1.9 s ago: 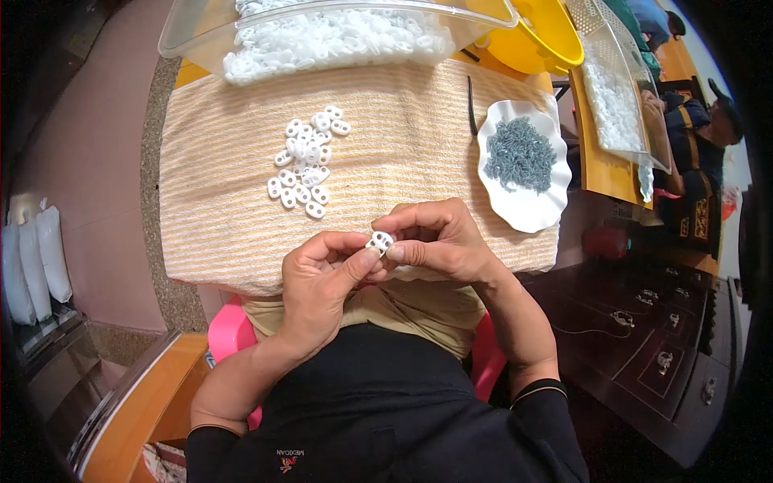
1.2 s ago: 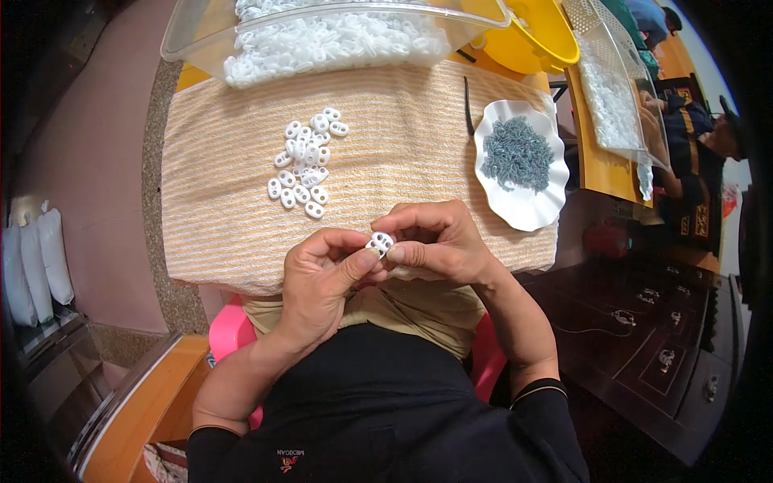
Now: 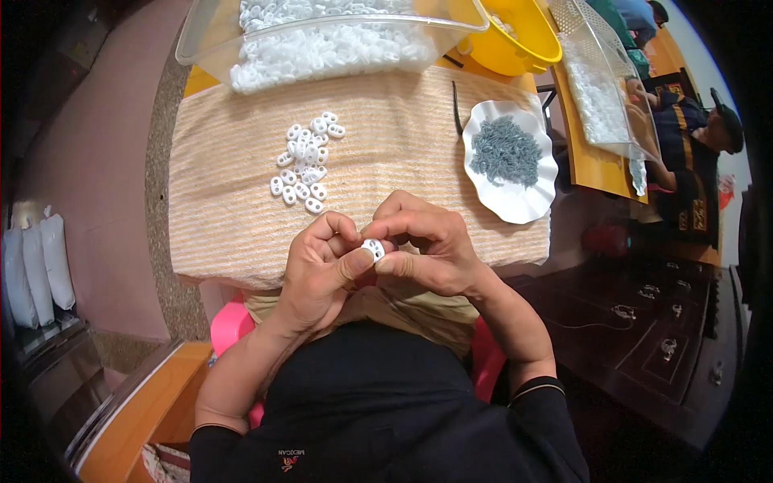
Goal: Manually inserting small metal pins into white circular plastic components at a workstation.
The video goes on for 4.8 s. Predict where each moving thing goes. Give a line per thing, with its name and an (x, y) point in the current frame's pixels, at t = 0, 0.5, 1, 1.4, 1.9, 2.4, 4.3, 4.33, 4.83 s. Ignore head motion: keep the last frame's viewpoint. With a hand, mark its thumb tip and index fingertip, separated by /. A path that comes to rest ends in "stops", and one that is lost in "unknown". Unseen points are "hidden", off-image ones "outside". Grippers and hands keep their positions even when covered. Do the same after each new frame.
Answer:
white oval two-hole plastic shell: (374, 249) (386, 231) (551, 32) hidden hidden hidden hidden hidden hidden
left hand: (366, 252)/(353, 233) (360, 248)/(363, 228) (378, 246)/(378, 237) (379, 243)/(379, 240) (379, 241)/(379, 237) (380, 239)/(378, 236) (377, 231)/(376, 228) stops
right hand: (379, 270)/(367, 238) (395, 247)/(386, 218) (560, 39)/(567, 34) (388, 156)/(386, 137) (349, 140)/(352, 131) (343, 141)/(332, 116) (349, 157)/(337, 145) (348, 160)/(337, 149) (333, 174)/(338, 168)

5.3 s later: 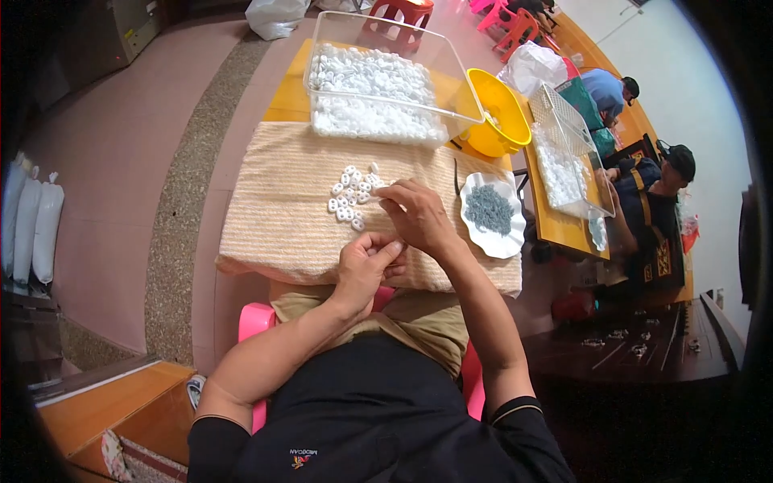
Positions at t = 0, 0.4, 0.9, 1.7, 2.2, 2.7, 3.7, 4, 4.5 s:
right hand: (388, 206)/(384, 199) (404, 244)/(395, 234) (411, 246)/(410, 237) (409, 256)/(412, 241) (493, 237)/(493, 223) (490, 233)/(486, 228) stops

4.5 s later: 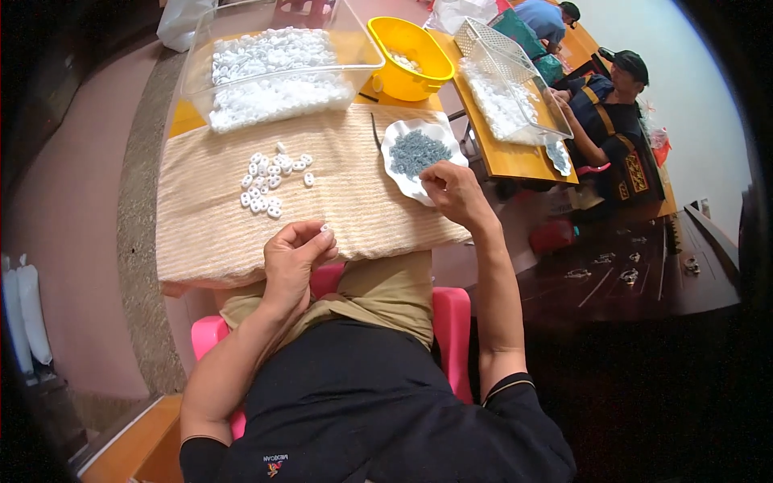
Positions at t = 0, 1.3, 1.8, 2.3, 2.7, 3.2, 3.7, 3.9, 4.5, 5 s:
small grey metal spring pin: hidden (338, 232) (338, 232) (337, 231) (335, 229) (334, 227) (332, 224) (327, 221) (319, 217) (319, 217)
left hand: (326, 233)/(323, 225) (328, 236)/(328, 226) (327, 239)/(327, 228) (327, 238)/(328, 229) (330, 241)/(331, 233) (330, 238)/(331, 231) (320, 232)/(320, 224) (316, 231)/(315, 222) (308, 226)/(307, 219) (308, 226)/(307, 219)
right hand: (429, 182)/(427, 179) (344, 229)/(339, 229) (344, 230)/(340, 230) (343, 232)/(339, 232) (344, 237)/(340, 239) (341, 235)/(337, 237) (346, 217)/(340, 213) (330, 187)/(328, 179) (325, 195)/(318, 185) (345, 197)/(331, 187)

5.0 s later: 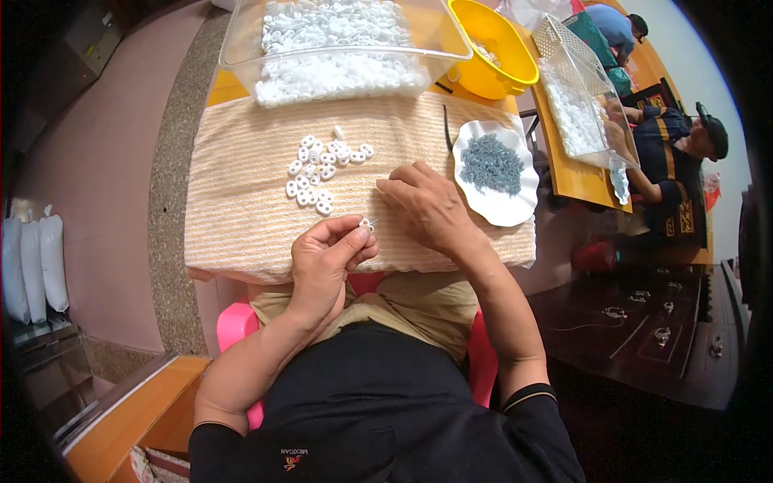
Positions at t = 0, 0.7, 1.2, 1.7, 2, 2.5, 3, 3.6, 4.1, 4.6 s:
white oval two-hole plastic shell: hidden hidden (391, 207) (384, 215) (386, 217) (385, 219) (383, 220) stops
right hand: (405, 200)/(390, 186) (411, 200)/(399, 189) (395, 220)/(388, 200) (391, 229)/(379, 209) (392, 231)/(379, 210) (392, 234)/(378, 213) (390, 235)/(376, 214) (387, 236)/(373, 220) stops

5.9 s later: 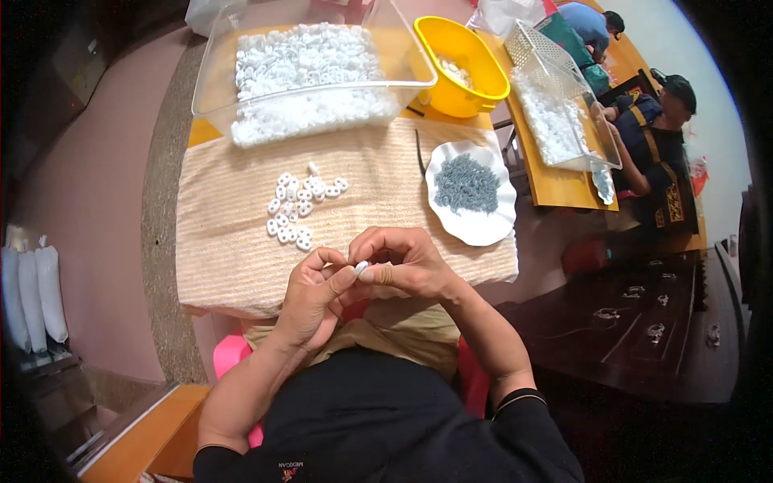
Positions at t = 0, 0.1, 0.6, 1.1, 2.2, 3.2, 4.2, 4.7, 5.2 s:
right hand: (364, 273)/(359, 263) (366, 265)/(363, 256) (498, 84)/(503, 78) (366, 192)/(363, 181) (344, 203)/(338, 197) (329, 205)/(333, 196) (333, 166)/(326, 161) (334, 168)/(328, 163) (338, 172)/(333, 169)

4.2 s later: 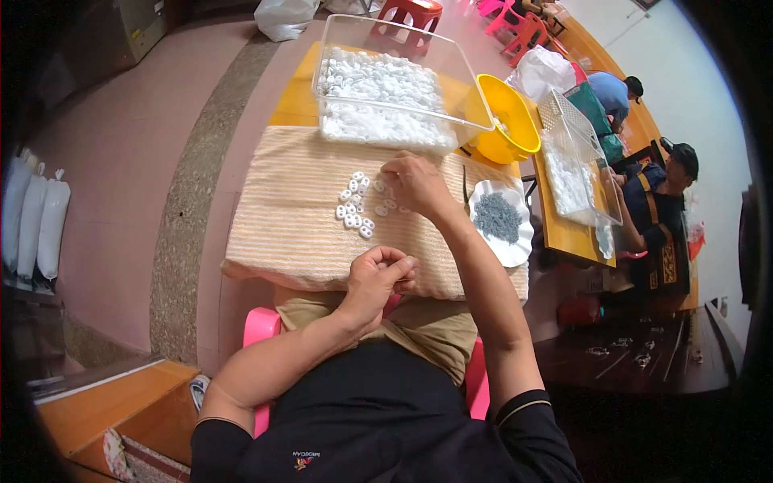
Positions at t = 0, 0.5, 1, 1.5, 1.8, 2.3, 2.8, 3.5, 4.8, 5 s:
left hand: (410, 260)/(406, 260) (409, 259)/(406, 259) (409, 260)/(406, 260) (410, 261)/(405, 261) (406, 256)/(404, 256) (399, 247)/(401, 246) (402, 248)/(403, 247) (405, 255)/(403, 252) stops
right hand: (394, 177)/(387, 173) (393, 180)/(388, 175) (397, 184)/(392, 181) (385, 189)/(386, 184) (400, 193)/(399, 191) (409, 248)/(403, 244) (414, 246)/(411, 239) (411, 214)/(407, 203) (404, 202)/(400, 194) (402, 199)/(398, 191)

